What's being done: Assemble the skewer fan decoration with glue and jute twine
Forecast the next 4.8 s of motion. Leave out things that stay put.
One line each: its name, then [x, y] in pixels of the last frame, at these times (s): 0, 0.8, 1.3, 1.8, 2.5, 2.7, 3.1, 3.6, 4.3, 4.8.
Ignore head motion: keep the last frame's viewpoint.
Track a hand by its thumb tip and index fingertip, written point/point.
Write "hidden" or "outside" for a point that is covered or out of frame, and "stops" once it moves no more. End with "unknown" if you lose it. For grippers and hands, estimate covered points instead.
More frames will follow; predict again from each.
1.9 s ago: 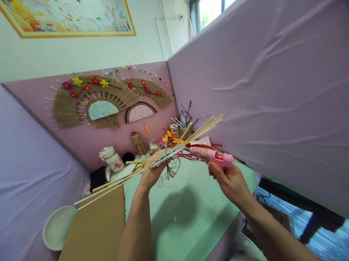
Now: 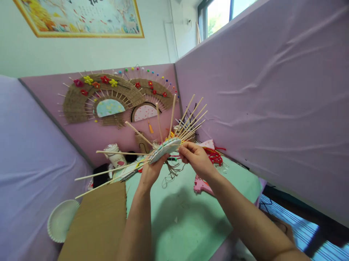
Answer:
semicircular fan with wooden skewers: [165, 149] [164, 148] [164, 148] [165, 148] [150, 144] [142, 145] [140, 147] [142, 147] stops
jute twine: [172, 170] [180, 168] [181, 169] [180, 171] [159, 168] [153, 172] [157, 174] stops
left hand: [168, 153]/[168, 150] [167, 154]/[166, 145] [166, 153]/[167, 148] [167, 153]/[168, 150] [154, 148]/[151, 143] [148, 148]/[147, 144] [145, 149]/[143, 146] [148, 149]/[145, 146] stops
right hand: [179, 146]/[181, 154] [180, 134]/[182, 140] [180, 137]/[183, 141] [180, 138]/[184, 143] [157, 142]/[156, 133] [145, 144]/[142, 133] [148, 144]/[145, 134] [150, 143]/[145, 136] [151, 142]/[147, 137] [152, 141]/[149, 135]

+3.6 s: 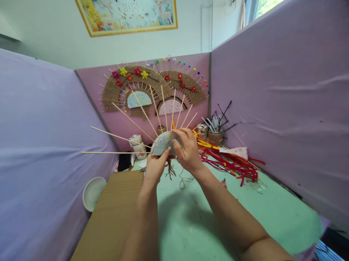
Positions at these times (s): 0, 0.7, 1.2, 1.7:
left hand: [171, 146]/[168, 141] [174, 147]/[170, 142] [174, 147]/[171, 142] [172, 149]/[173, 147]

